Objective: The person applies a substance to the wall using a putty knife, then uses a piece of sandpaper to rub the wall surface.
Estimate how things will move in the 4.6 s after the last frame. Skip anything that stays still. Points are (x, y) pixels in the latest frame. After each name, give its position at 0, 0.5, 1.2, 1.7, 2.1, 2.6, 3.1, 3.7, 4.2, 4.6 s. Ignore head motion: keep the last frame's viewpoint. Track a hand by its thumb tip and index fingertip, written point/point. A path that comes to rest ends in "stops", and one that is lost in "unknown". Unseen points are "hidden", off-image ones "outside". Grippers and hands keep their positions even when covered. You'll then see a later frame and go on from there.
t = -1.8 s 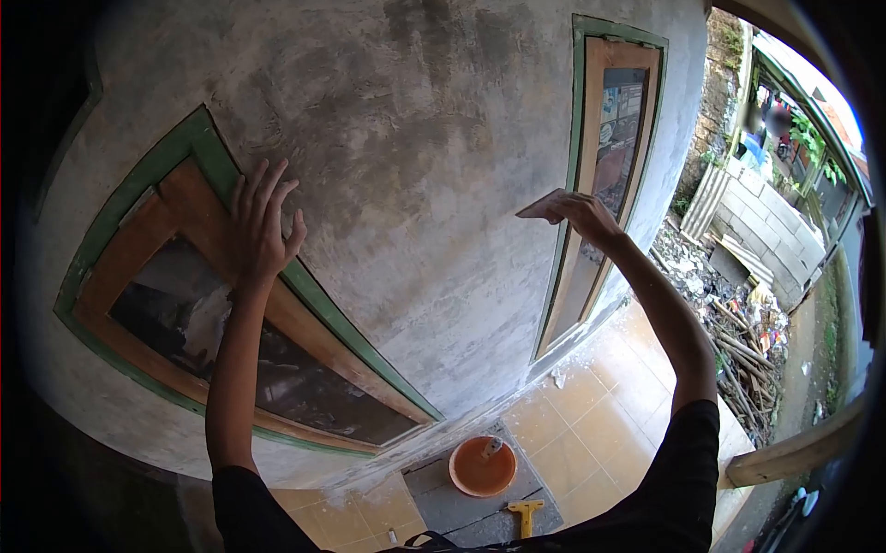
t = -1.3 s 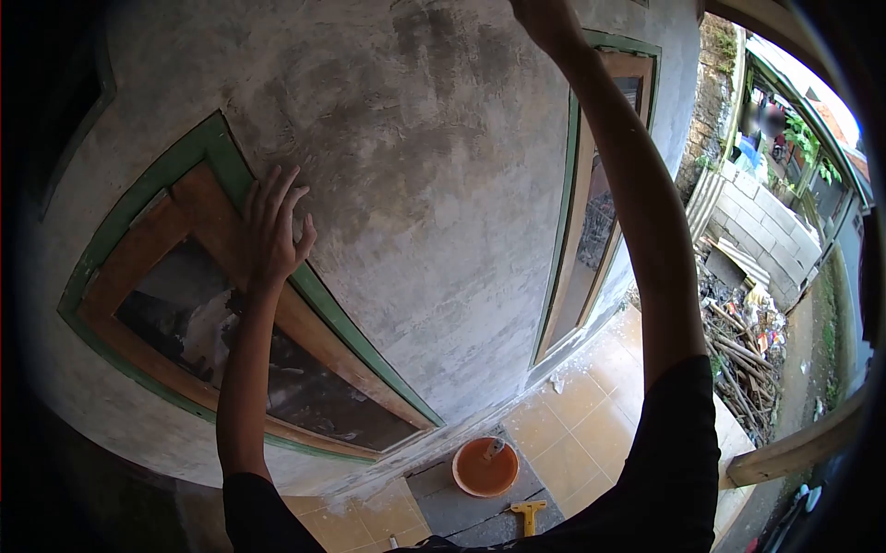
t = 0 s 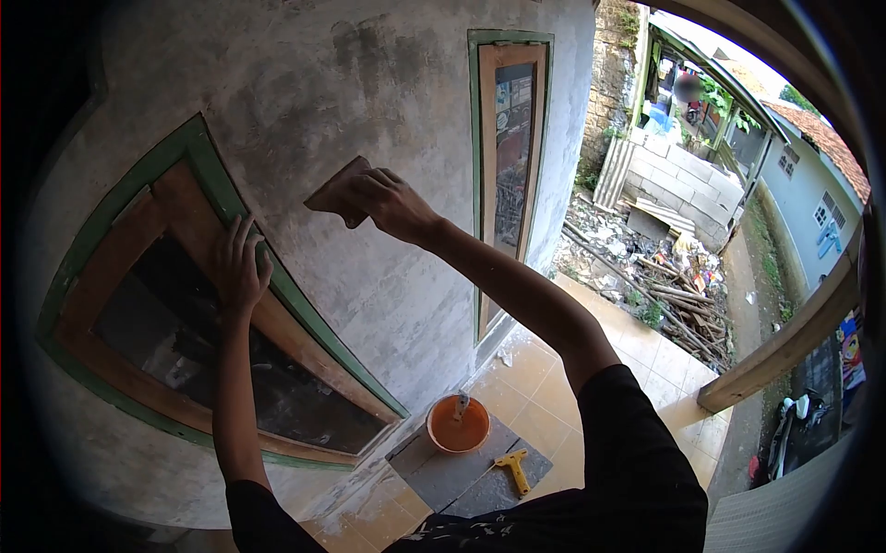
reddish-brown plastic putty scraper: (341, 192) (320, 222) (324, 266) (284, 208) (353, 303) (297, 154) (387, 293) (372, 185) (353, 190) (362, 118)
left hand: (260, 249)/(257, 237) (261, 253)/(259, 235) (251, 256)/(256, 241) (228, 259)/(228, 231) (227, 261)/(227, 227) unknown
right hand: (354, 210)/(342, 192) (343, 239)/(326, 217) (339, 276)/(324, 267) (293, 226)/(276, 208) (354, 315)/(343, 312) (312, 169)/(292, 151) (403, 289)/(395, 291) (380, 189)/(382, 187) (362, 187)/(371, 188) (385, 143)/(374, 130)

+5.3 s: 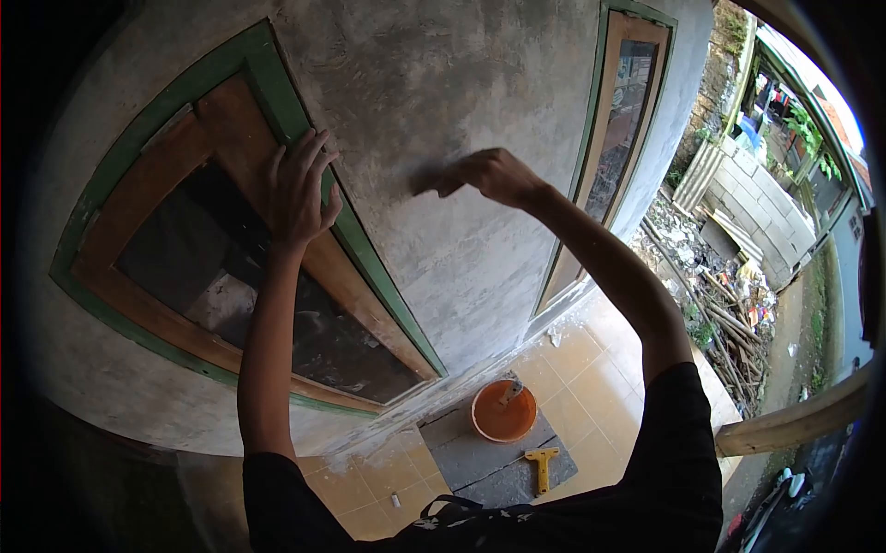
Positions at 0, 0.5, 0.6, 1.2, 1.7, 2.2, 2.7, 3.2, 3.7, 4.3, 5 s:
reddish-brown plastic putty scraper: (433, 177) (473, 171) (488, 225) (504, 136) (504, 287) (558, 374) (507, 413) hidden hidden (532, 383) (387, 121)
left hand: (333, 180)/(331, 149) (332, 180)/(329, 150) (333, 181)/(330, 151) (334, 181)/(330, 153) (337, 181)/(333, 154) (397, 343)/(399, 344) (471, 424)/(473, 419) (469, 431)/(468, 422) (474, 433)/(471, 420) (411, 457)/(411, 446) (345, 386)/(350, 363)
right hand: (457, 187)/(442, 179) (492, 192)/(475, 172) (504, 243)/(488, 227) (538, 146)/(525, 130) (521, 286)/(506, 286) (570, 388)/(560, 390) (504, 410)/(508, 414) (487, 416)/(492, 415) (491, 411)/(492, 411) (549, 396)/(543, 392) (416, 123)/(419, 133)

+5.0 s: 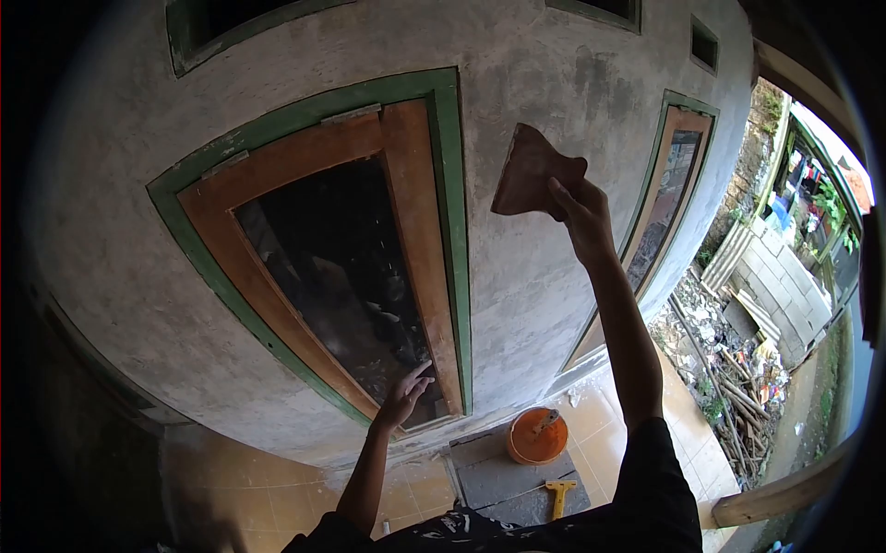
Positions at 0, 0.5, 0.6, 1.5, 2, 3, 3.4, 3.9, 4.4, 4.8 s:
reddish-brown plastic putty scraper: (533, 174) (495, 129) (512, 128) (489, 183) (485, 179) (488, 210) (541, 173) (500, 259) (497, 142) (508, 305)
left hand: (427, 377)/(429, 362) (413, 330)/(406, 296) (414, 333)/(406, 298) (422, 341)/(411, 297) (426, 337)/(410, 299) (452, 273)/(438, 226) (450, 274)/(437, 227) (451, 273)/(438, 227) (444, 255)/(433, 209) unknown
right hand: (554, 181)/(550, 187) (510, 136)/(518, 143) (526, 139)/(535, 143) (524, 181)/(501, 181) (497, 205)/(486, 186) (504, 209)/(504, 209) (549, 183)/(551, 183) (512, 278)/(501, 264) (526, 160)/(511, 144) (509, 315)/(496, 305)

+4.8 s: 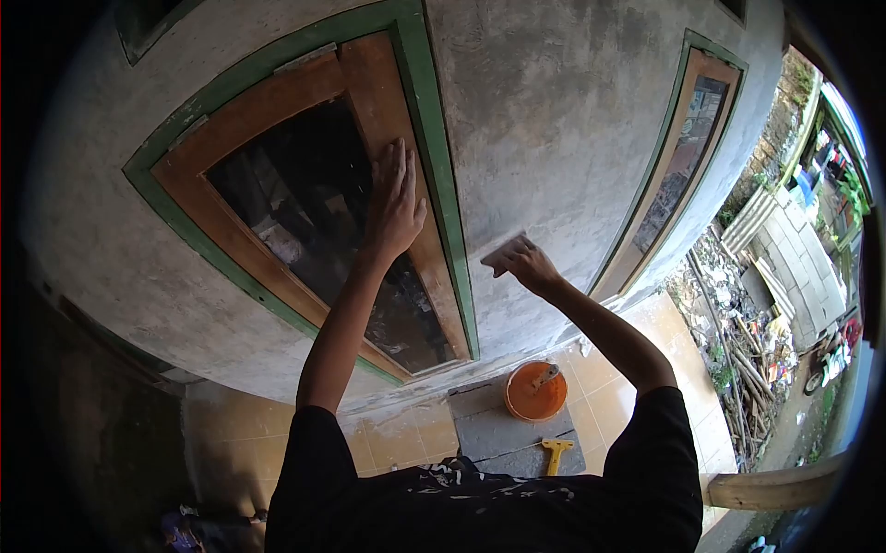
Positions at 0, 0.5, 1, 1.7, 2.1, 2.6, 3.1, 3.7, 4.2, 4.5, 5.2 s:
reddish-brown plastic putty scraper: (504, 252) (480, 86) (496, 302) (534, 399) (527, 397) hidden hidden hidden (562, 343) (611, 255) (666, 149)
right hand: (505, 263)/(491, 252) (518, 106)/(487, 87) (505, 307)/(496, 303) (545, 398)/(544, 395) (526, 390)/(535, 396) (520, 388)/(527, 397) (532, 397)/(532, 397) (538, 392)/(540, 391) (587, 351)/(581, 351) (622, 273)/(616, 265) (679, 161)/(670, 160)

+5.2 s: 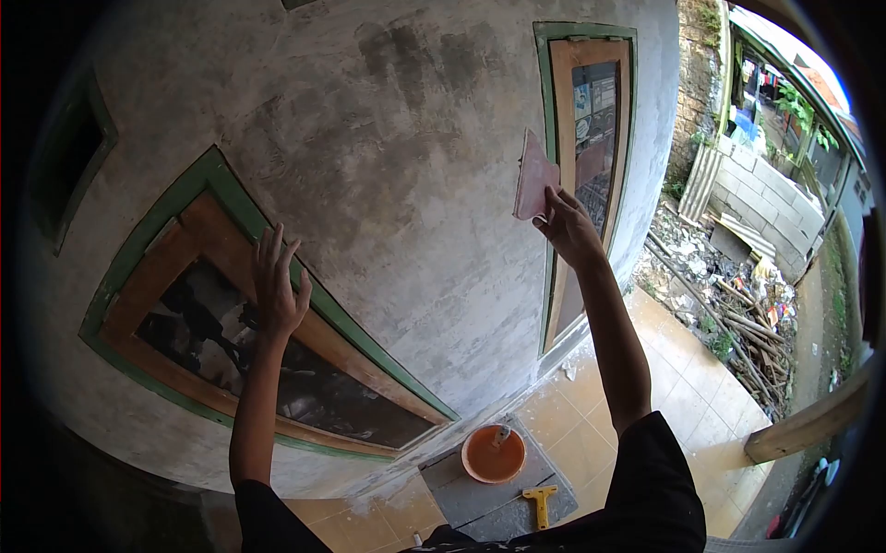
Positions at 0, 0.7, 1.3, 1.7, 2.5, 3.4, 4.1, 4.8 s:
reddish-brown plastic putty scraper: (534, 180) (514, 96) (507, 97) (504, 104) (504, 126) (450, 168) (466, 120) (430, 126)
right hand: (553, 188)/(543, 190) (530, 99)/(529, 97) (528, 121)/(513, 107) (530, 85)/(510, 85) (527, 110)/(510, 109) (470, 169)/(476, 165) (483, 139)/(480, 122) (457, 132)/(450, 131)

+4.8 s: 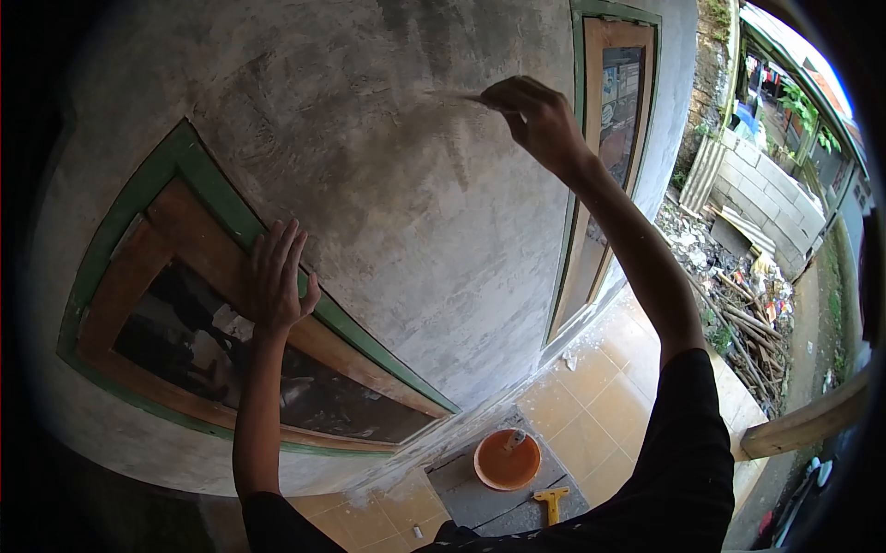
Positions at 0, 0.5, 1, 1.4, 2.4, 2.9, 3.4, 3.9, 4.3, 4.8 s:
reddish-brown plastic putty scraper: (460, 97) (500, 164) (502, 158) (485, 101) (516, 349) (572, 433) (575, 451) (557, 539) outside (604, 540)
right hand: (492, 106)/(484, 104) (510, 165)/(512, 159) (516, 151)/(523, 150) (510, 130)/(502, 105) (537, 354)/(530, 351) (578, 440)/(577, 440) (578, 458)/(575, 452) (563, 543)/(562, 539) outside (612, 544)/(610, 542)

